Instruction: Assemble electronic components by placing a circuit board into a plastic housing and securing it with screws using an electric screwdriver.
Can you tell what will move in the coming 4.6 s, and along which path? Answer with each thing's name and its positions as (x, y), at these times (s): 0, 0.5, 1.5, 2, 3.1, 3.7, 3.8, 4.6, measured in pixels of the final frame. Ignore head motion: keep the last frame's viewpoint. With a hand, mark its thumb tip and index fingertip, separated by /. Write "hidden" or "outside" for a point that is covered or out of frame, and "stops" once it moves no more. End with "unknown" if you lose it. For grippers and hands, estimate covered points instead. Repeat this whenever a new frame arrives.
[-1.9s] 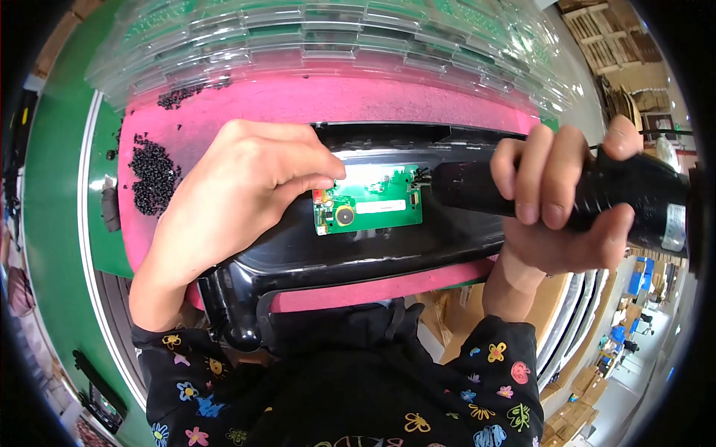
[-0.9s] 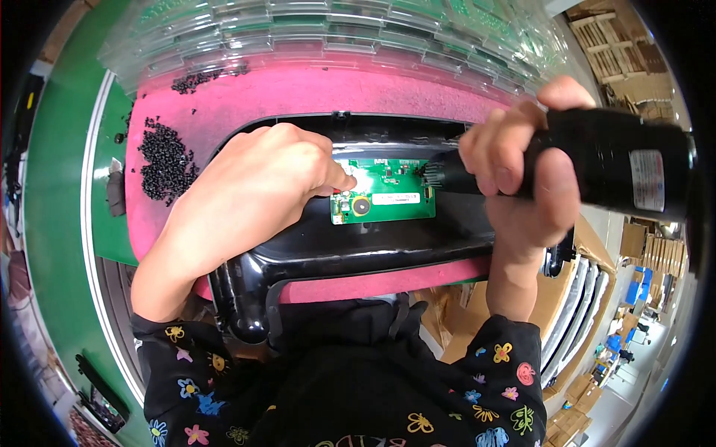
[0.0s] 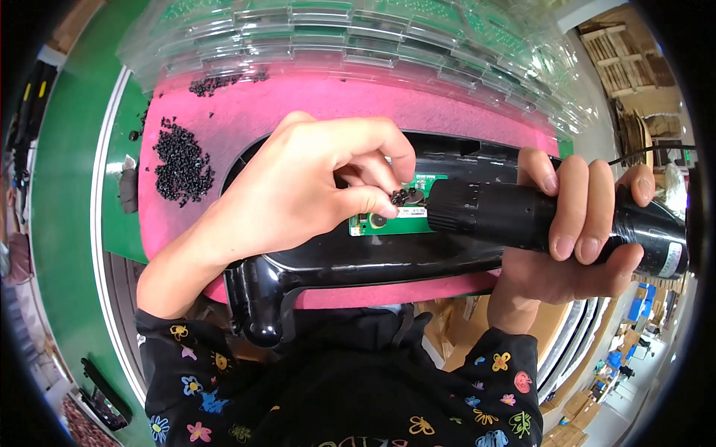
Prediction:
black electric screwdriver: (548, 218) (543, 213) (515, 209) (536, 213) (511, 197) (521, 219) (522, 224) (534, 251)
left hand: (390, 206)/(397, 177) (367, 154)/(374, 147) (351, 180)/(342, 169) (370, 203)/(368, 180) (348, 173)/(337, 165) (358, 185)/(358, 171) (361, 191)/(364, 176) (385, 213)/(390, 197)
right hand: (636, 275)/(645, 198) (598, 254)/(613, 161) (521, 222)/(556, 113) (626, 243)/(626, 163) (510, 194)/(520, 111) (578, 244)/(575, 136) (615, 276)/(621, 168) (608, 332)/(638, 218)

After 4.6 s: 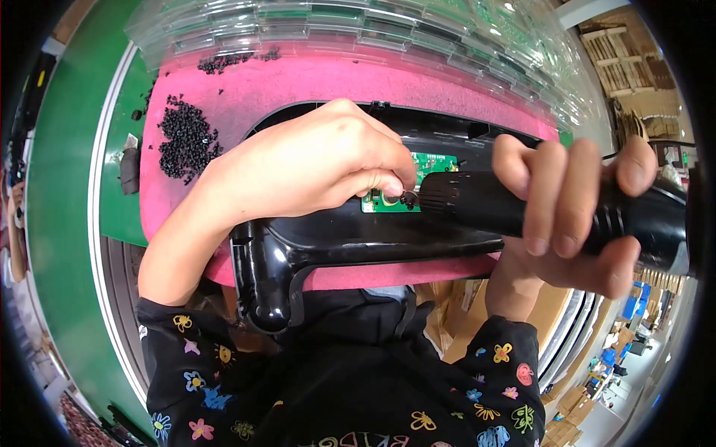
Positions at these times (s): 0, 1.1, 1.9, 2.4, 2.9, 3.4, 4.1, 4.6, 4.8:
black electric screwdriver: (554, 212) (540, 215) (552, 224) (581, 208) (575, 184) (537, 100) (543, 128) stops
black plastic housing: (403, 223) (403, 223) (403, 223) (403, 223) (403, 223) (436, 198) hidden (43, 211) (36, 225)
green circuit board: (416, 182) (416, 182) (416, 182) (416, 182) (416, 182) (394, 179) hidden (42, 230) (40, 241)
left hand: (398, 191)/(402, 174) (365, 139)/(401, 115) (398, 207)/(430, 160) (368, 203)/(406, 144) (391, 166)/(400, 137) (344, 134)/(334, 111) (21, 238)/(27, 227) (37, 231)/(41, 217) (42, 212)/(42, 200)
right hand: (627, 286)/(643, 178) (435, 303)/(439, 186) (632, 311)/(658, 215) (592, 224)/(588, 154) (543, 200)/(551, 156) (598, 107)/(586, 105) (542, 304)/(563, 293) (522, 325)/(527, 311) (559, 335)/(554, 334)

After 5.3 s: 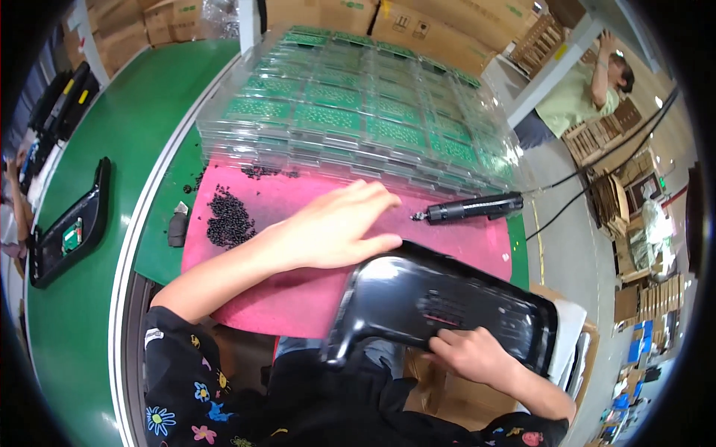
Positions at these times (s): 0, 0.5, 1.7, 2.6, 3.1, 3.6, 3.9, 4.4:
black electric screwdriver: (472, 208) (472, 208) (472, 208) (472, 208) (472, 208) (472, 208) (472, 208) (476, 185)
black plastic housing: (442, 307) (394, 281) (401, 302) stops
green circuit board: hidden (331, 44) (409, 247) (394, 275) (395, 276) (394, 274) (378, 260) (378, 260)
left hand: (392, 242)/(395, 203) (354, 233)/(359, 222) (353, 253)/(389, 205) (348, 290)/(376, 249) (349, 291)/(377, 250) (353, 291)/(381, 248) (328, 188)/(322, 178) (261, 181)/(263, 176)
right hand: (433, 354)/(446, 350) (326, 65)/(326, 49) (450, 244)/(457, 232) (421, 300)/(430, 256) (423, 301)/(430, 257) (425, 299)/(431, 254) (489, 247)/(508, 212) (492, 174)/(504, 165)

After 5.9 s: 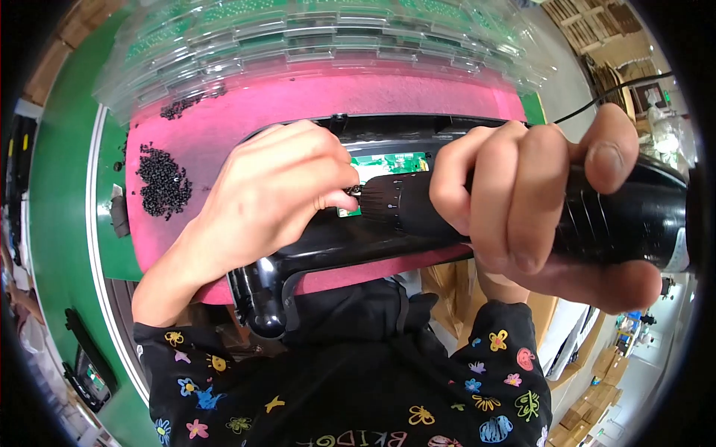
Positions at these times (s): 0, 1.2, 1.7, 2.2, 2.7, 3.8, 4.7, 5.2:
black electric screwdriver: (531, 207) (544, 123) (513, 206) (502, 183) (500, 136) (494, 99) (518, 185) (510, 175)
left hand: (352, 203)/(341, 177) (338, 209)/(326, 199) (345, 203)/(343, 185) (341, 185)/(340, 167) (321, 137)/(304, 146) (323, 169)/(318, 161) (335, 174)/(326, 165) (336, 175)/(328, 158)
right hand: (635, 289)/(593, 101) (562, 119)/(477, 63) (653, 312)/(627, 114) (594, 327)/(525, 88) (520, 128)/(424, 54) (442, 90)/(360, 35) (585, 295)/(494, 121) (475, 318)/(374, 116)

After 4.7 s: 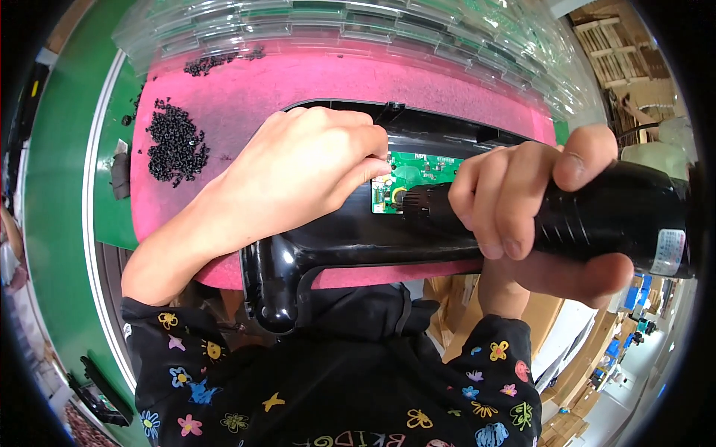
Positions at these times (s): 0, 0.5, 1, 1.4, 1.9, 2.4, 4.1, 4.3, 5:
black electric screwdriver: (548, 212) (526, 213) (534, 235) (560, 248) (603, 220) (589, 215) (537, 116) stops
black plastic housing: (403, 223) (403, 223) (403, 223) (403, 223) (403, 223) (403, 223) (14, 216) (25, 286) hidden
green circuit board: (416, 179) (416, 179) (416, 179) (416, 179) (416, 179) (416, 179) (20, 237) (18, 254) hidden
left hand: (374, 169)/(366, 158) (376, 170)/(370, 151) (367, 195)/(365, 177) (390, 213)/(385, 192) (397, 228)/(389, 100) (337, 99)/(347, 71) (59, 333)/(49, 310) (41, 335)/(37, 308) (78, 78)/(90, 63)
right hand: (615, 320)/(582, 165) (566, 334)/(479, 127) (555, 347)/(509, 168) (622, 341)/(644, 223) (636, 279)/(609, 175) (606, 272)/(568, 171) (551, 283)/(551, 276) (543, 282)/(543, 277) (589, 261)/(594, 255)

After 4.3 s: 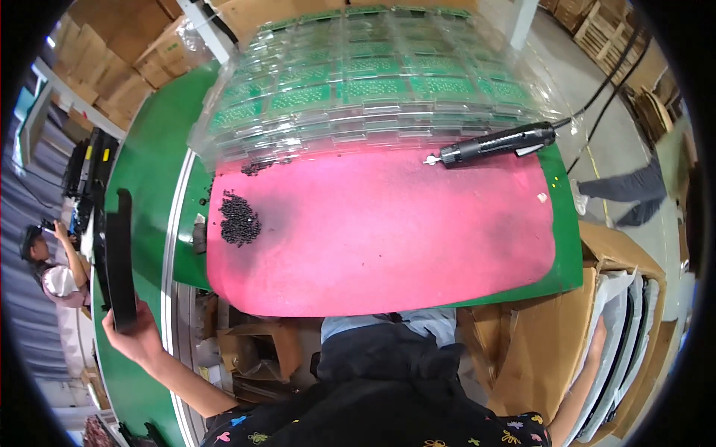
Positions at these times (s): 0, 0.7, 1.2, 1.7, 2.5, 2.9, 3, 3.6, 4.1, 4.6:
green circuit board: (119, 241) (106, 266) stops
black plastic housing: hidden hidden (629, 244) (454, 252) (417, 242) (421, 243) (419, 242) (414, 244) (414, 243) (420, 245)
green circuit board: hidden hidden hidden hidden hidden (402, 6) (402, 6) (402, 6) (367, 8) outside
left hand: (108, 306)/(111, 291) (176, 157)/(180, 148) (180, 150)/(191, 142) (182, 150)/(189, 145) (371, 200)/(362, 191) (376, 198)/(365, 190) (375, 199)/(364, 194) (376, 202)/(365, 197) stops
right hand: (590, 319)/(591, 314) (622, 274)/(628, 266) (616, 281)/(621, 271) (414, 304)/(436, 296) (410, 90)/(429, 94) (421, 25)/(428, 10) (401, 20)/(408, 6) (393, 25)/(393, 15) (399, 27)/(395, 17) (380, 8)/outside

